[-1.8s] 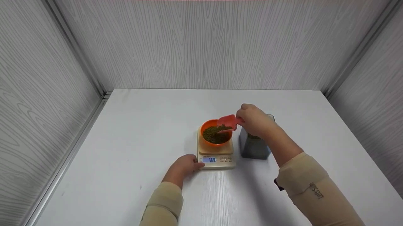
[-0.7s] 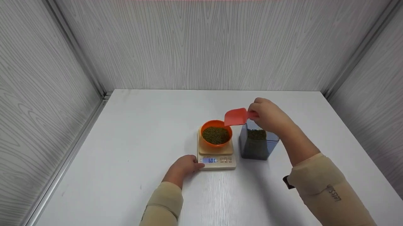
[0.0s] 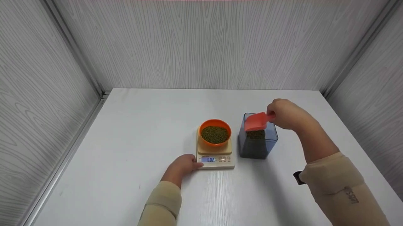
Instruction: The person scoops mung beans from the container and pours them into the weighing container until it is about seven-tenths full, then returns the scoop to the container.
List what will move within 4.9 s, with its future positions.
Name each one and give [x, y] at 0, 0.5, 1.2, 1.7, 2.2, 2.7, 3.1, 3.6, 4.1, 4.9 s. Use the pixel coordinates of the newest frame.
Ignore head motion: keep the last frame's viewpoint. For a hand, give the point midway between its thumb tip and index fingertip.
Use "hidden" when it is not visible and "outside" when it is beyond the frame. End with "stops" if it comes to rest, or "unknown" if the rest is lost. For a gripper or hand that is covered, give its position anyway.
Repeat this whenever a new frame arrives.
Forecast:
red plastic scoop: [258, 121] [264, 122] hidden hidden [263, 147] [258, 141] [257, 139] [254, 137] [253, 137] [253, 132]
right hand: [268, 116] [273, 117] [261, 131] [256, 133] [260, 138] [261, 129] [259, 131] [256, 132] [254, 132] [258, 127]

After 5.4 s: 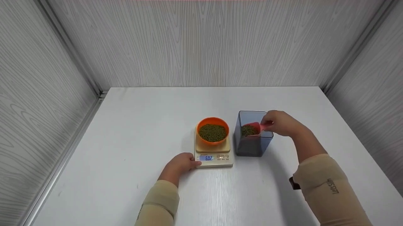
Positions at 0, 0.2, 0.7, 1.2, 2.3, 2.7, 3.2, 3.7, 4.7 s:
red plastic scoop: [254, 129] [255, 129] [257, 129] [261, 129] [261, 127] [256, 120] [238, 119] [233, 122] [231, 121]
right hand: [260, 125] [262, 125] [265, 126] [269, 127] [268, 126] [264, 119] [247, 117] [241, 119] [238, 116]

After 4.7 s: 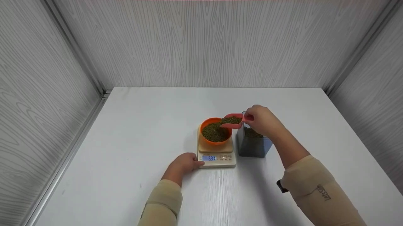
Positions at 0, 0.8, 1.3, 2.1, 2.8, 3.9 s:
red plastic scoop: [234, 121] [231, 121] [231, 122] [233, 123] [236, 115] [251, 130]
right hand: [242, 117] [238, 117] [239, 119] [240, 119] [246, 114] [255, 124]

